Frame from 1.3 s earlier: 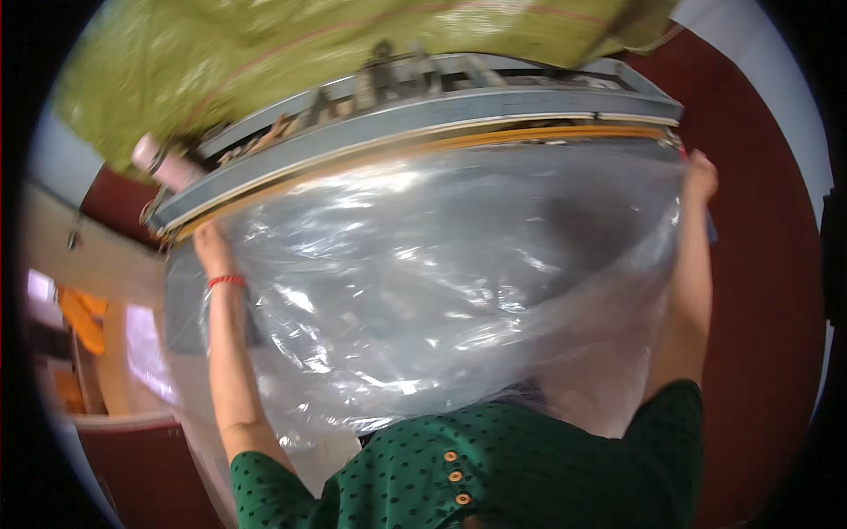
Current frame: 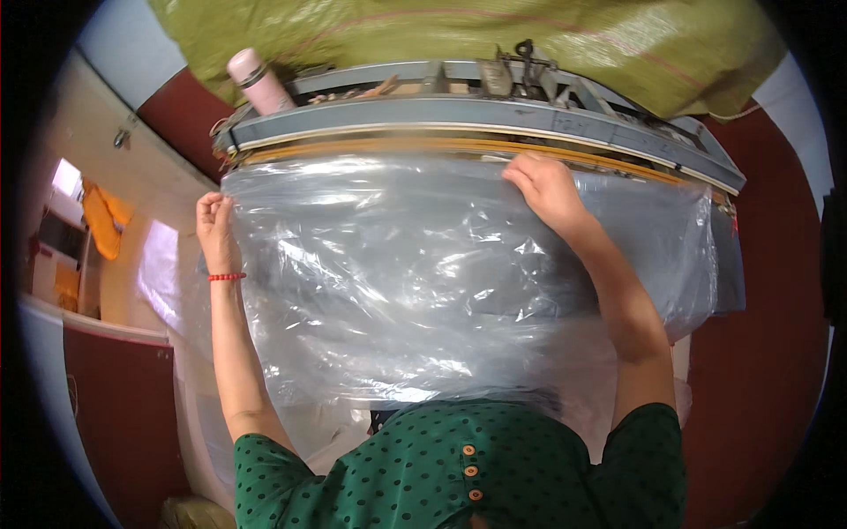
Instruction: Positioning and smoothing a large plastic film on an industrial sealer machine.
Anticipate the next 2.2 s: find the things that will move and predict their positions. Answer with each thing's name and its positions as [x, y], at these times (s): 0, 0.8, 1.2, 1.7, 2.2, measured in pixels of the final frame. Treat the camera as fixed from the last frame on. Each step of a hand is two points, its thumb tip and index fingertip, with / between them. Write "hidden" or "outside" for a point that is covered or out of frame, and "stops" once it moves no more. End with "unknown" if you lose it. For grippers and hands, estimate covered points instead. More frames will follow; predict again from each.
large clear plastic film: [457, 278] [485, 311] [456, 322] [468, 298] [474, 302]
left hand: [225, 200]/[223, 197] [316, 351]/[318, 337] [216, 276]/[221, 281] [331, 300]/[327, 258] [319, 239]/[322, 218]
right hand: [516, 173]/[522, 165] [701, 255]/[703, 259] [701, 255]/[703, 261] [710, 266]/[711, 271] [710, 266]/[711, 272]

